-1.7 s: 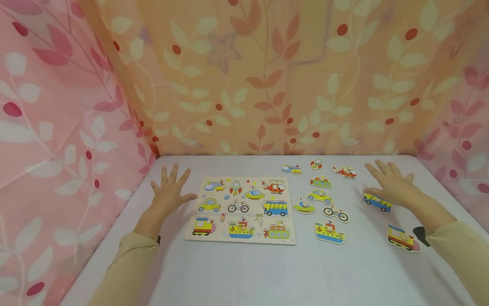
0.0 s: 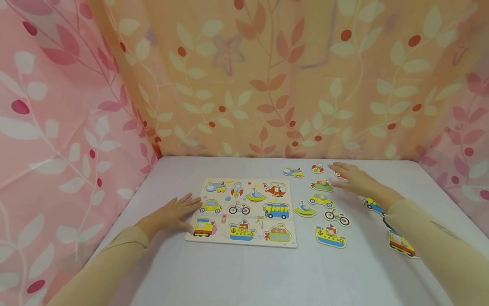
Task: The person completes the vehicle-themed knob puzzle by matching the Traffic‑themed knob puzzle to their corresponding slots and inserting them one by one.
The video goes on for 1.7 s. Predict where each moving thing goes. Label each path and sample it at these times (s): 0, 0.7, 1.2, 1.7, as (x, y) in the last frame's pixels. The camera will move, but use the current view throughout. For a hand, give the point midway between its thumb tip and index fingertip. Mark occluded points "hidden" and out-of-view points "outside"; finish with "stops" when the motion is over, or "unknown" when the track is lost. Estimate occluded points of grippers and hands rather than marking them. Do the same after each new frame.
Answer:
right hand: (330, 176) (313, 170) (304, 168) (298, 168)

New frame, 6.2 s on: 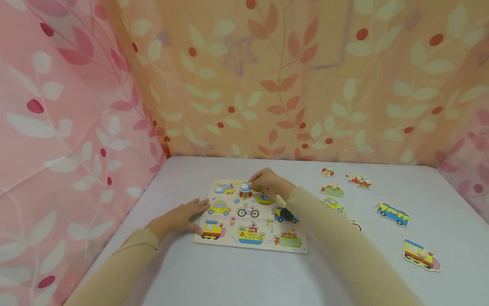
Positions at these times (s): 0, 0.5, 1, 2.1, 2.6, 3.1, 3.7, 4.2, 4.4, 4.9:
blue and yellow airplane puzzle piece: (251, 189) (241, 191) (234, 191) (224, 189) stops
right hand: (248, 185) (238, 189) (231, 188) (221, 189) (226, 185) (240, 186) (254, 184) (265, 186) (270, 186) (288, 182)

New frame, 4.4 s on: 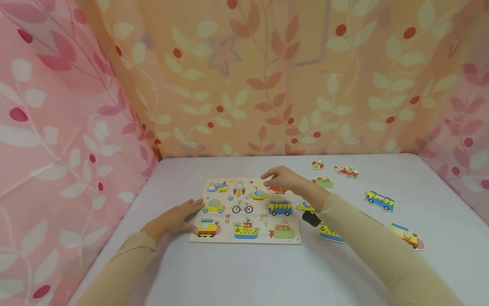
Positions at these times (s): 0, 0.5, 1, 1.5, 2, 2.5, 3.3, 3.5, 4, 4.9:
right hand: (262, 182) (278, 177) (299, 176) (315, 169) (322, 164) (323, 165) (318, 164) (318, 165) stops

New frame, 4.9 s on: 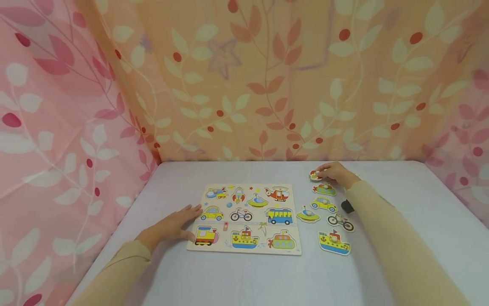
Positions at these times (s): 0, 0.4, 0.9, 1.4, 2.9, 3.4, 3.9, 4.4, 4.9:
red-finned rocket puzzle piece: (316, 175) (316, 172) (316, 175) (310, 179) (285, 193) (272, 197) (264, 198) (255, 198) (250, 198)
right hand: (317, 173) (316, 171) (315, 172) (309, 176) (283, 190) (271, 194) (261, 196) (252, 195) (247, 195)

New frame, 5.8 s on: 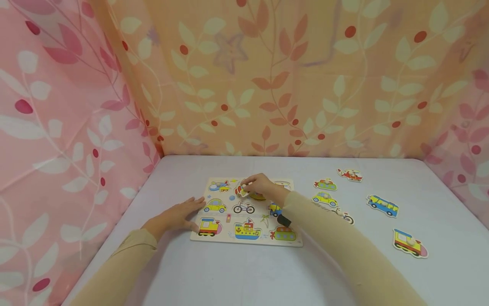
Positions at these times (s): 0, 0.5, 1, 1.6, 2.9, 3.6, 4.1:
right hand: (241, 187) (239, 186) (237, 189) (239, 187) (278, 180) (297, 187) (304, 191)

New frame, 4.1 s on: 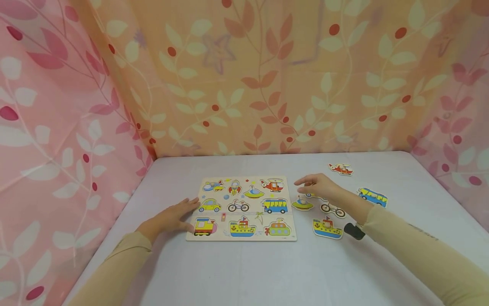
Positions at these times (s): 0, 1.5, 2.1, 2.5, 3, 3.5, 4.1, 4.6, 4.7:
yellow and blue flying saucer puzzle piece: (303, 203) (302, 204) (302, 204) (303, 199) (295, 193) (282, 191) (271, 193) (261, 193) (260, 193)
right hand: (296, 187) (303, 203) (302, 205) (303, 199) (294, 193) (283, 192) (271, 193) (263, 192) (262, 192)

